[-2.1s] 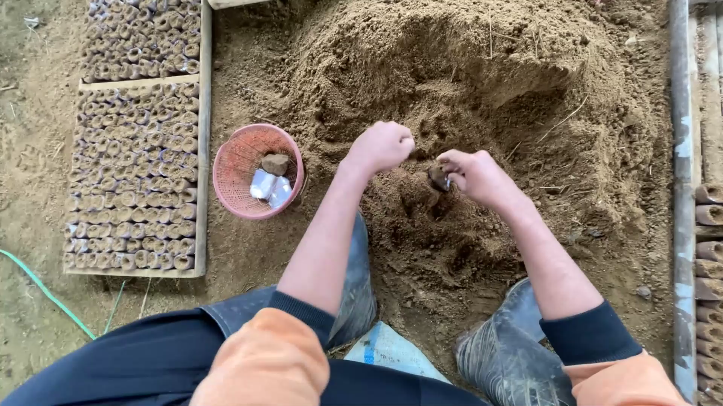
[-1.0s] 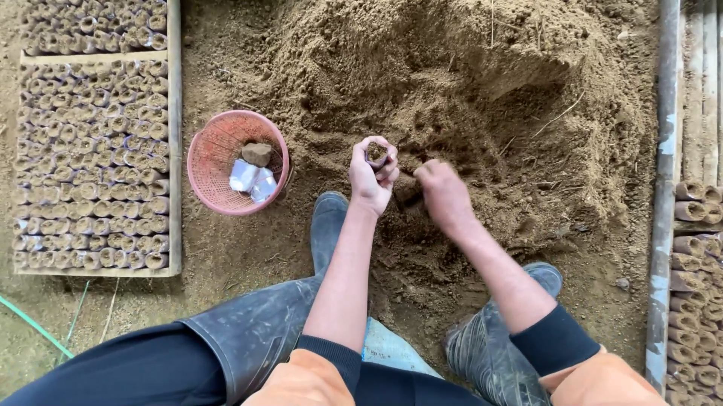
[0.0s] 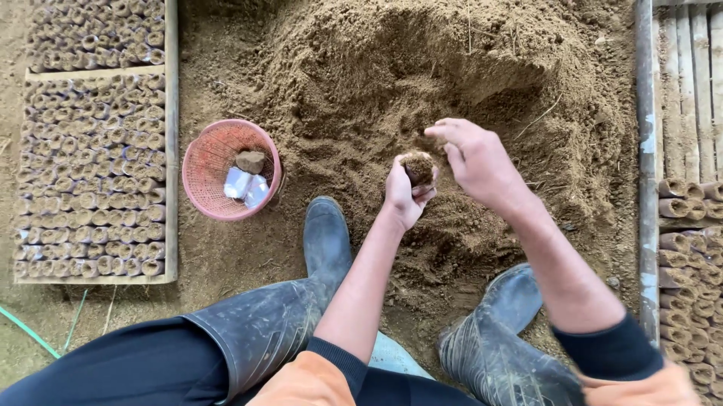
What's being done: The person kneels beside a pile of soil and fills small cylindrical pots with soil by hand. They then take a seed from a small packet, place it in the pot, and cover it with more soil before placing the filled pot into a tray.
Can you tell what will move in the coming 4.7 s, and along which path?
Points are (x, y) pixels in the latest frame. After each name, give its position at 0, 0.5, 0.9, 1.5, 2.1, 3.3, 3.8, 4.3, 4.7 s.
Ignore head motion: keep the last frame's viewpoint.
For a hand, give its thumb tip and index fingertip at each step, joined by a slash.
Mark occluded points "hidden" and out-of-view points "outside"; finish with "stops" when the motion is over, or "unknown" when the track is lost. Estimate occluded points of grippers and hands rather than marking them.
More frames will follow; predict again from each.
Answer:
small cylindrical plastic soil pot: (418, 170) (426, 177) (430, 175) (429, 172) (425, 173) (382, 167) (403, 167) stops
left hand: (405, 156)/(421, 165) (423, 152)/(439, 165) (433, 140)/(434, 171) (429, 141)/(429, 166) (414, 148)/(427, 164) (380, 147)/(389, 157) (399, 151)/(408, 158) (396, 148)/(414, 155) (393, 158)/(407, 162)
right hand: (448, 142)/(428, 130) (446, 182)/(426, 162) (442, 176)/(437, 170) (442, 179)/(436, 176) (463, 169)/(427, 153) (442, 160)/(436, 150) (436, 156)/(418, 133) (426, 181)/(400, 150) (415, 182)/(393, 160)

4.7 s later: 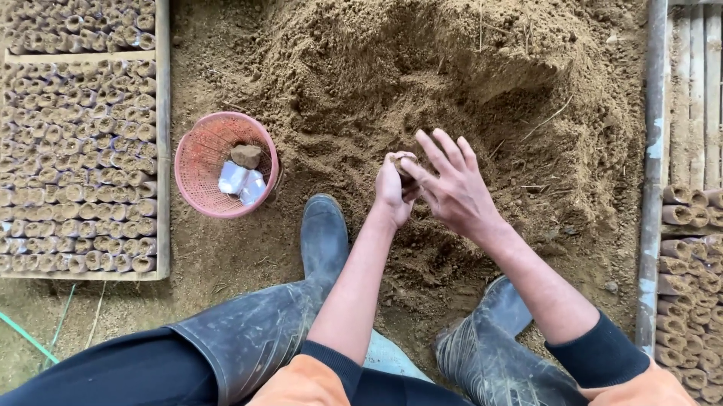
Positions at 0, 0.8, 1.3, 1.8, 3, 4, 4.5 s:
small cylindrical plastic soil pot: (406, 171) (393, 166) (413, 167) (411, 172) (390, 165) (408, 177) (408, 171)
left hand: (396, 155)/(411, 160) (387, 147)/(397, 168) (404, 152)/(416, 160) (405, 149)/(425, 155) (385, 151)/(397, 160) (405, 151)/(420, 157) (397, 149)/(406, 160)
right hand: (419, 183)/(397, 159) (463, 151)/(442, 150) (448, 157)/(433, 121) (424, 189)/(400, 160) (473, 152)/(449, 144) (410, 193)/(399, 161) (405, 189)/(398, 158)

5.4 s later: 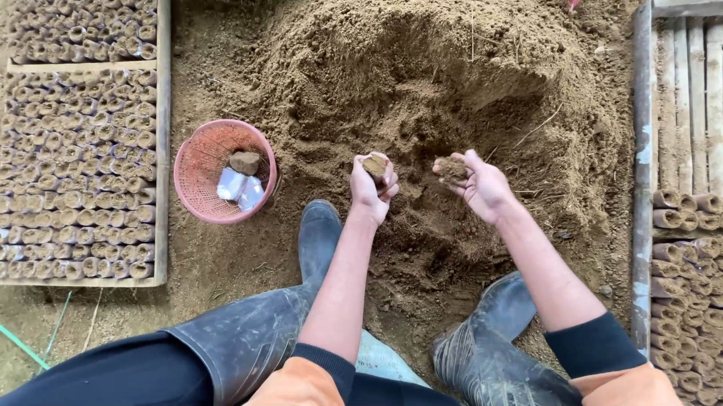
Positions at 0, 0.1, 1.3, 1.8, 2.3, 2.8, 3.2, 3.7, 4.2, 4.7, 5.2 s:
small cylindrical plastic soil pot: (375, 168) (379, 168) (411, 183) (407, 181) stops
left hand: (368, 155)/(383, 163) (371, 156)/(386, 165) (399, 163)/(420, 169) (398, 162)/(415, 173) (398, 160)/(415, 175) (396, 161)/(416, 176) (397, 158)/(417, 169) (398, 162)/(413, 173) (399, 163)/(409, 173) (397, 164)/(416, 175) (394, 160)/(414, 172)
right hand: (470, 151)/(452, 154) (487, 143)/(455, 154) (407, 204)/(400, 172) (409, 196)/(404, 166) (406, 198)/(397, 169) (430, 194)/(424, 152) (417, 202)/(397, 167) (416, 206)/(394, 175) (414, 193)/(405, 163) (395, 212)/(395, 167) (391, 219)/(389, 172)

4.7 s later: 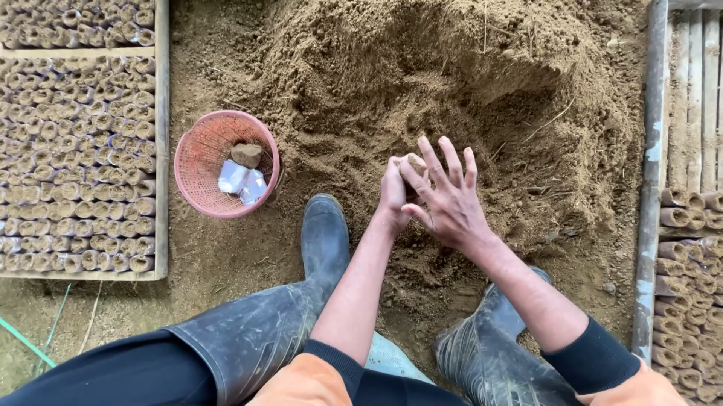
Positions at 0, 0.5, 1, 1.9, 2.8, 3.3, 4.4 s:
small cylindrical plastic soil pot: (411, 176) (412, 174) (409, 173) (463, 172) (482, 165) (468, 169) (427, 161)
left hand: (403, 159)/(422, 170) (400, 155)/(421, 168) (396, 155)/(423, 167) (430, 150)/(441, 162) (420, 137)/(406, 162) (433, 140)/(452, 159) (418, 138)/(439, 148)
right hand: (402, 209)/(401, 162) (397, 216)/(396, 168) (404, 208)/(407, 159) (455, 187)/(453, 168) (473, 180)/(475, 163) (460, 184)/(460, 168) (424, 178)/(429, 151)

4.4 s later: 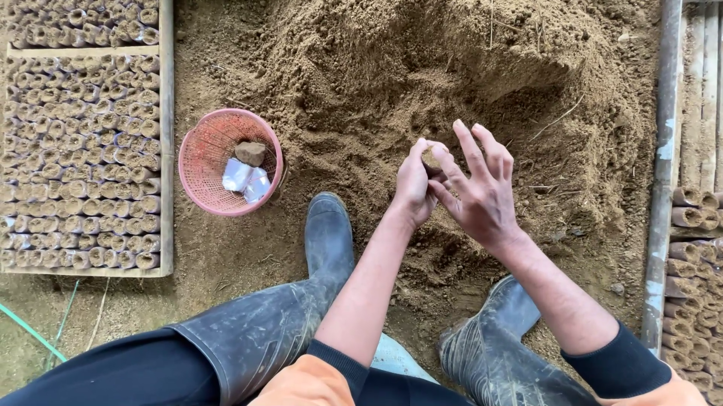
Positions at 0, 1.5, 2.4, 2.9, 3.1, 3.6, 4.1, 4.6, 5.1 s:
small cylindrical plastic soil pot: (433, 161) (431, 160) (450, 178) (701, 97) outside outside outside outside outside
left hand: (424, 138)/(444, 148) (417, 143)/(437, 151) (422, 142)/(456, 166) (462, 181)/(463, 176) (458, 182)/(467, 172) (484, 152)/(487, 138) (492, 153)/(498, 138) (491, 158)/(496, 142) (490, 160)/(492, 145)
right hand: (429, 179)/(434, 151) (423, 178)/(432, 164) (444, 195)/(438, 165) (659, 125)/(665, 103) outside outside outside outside outside

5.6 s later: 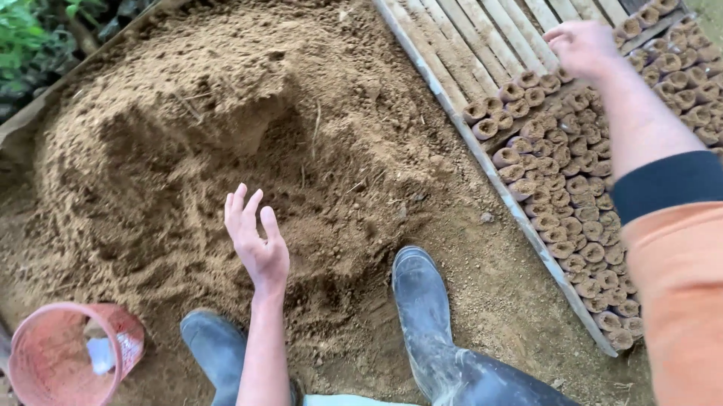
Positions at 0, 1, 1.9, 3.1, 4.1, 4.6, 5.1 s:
small flat clear plastic bag: hidden hidden (130, 335) (137, 331) (136, 328) (131, 329) (106, 335)
left hand: (265, 210)/(260, 192) (199, 239)/(250, 212) (140, 346)/(137, 345) (124, 345)/(130, 338) (137, 331)/(139, 327) (136, 329)/(133, 335) (103, 336)/(112, 328)
right hand: (554, 43)/(542, 44) (270, 257)/(244, 232) (293, 222)/(277, 210) (294, 221)/(284, 213) stops

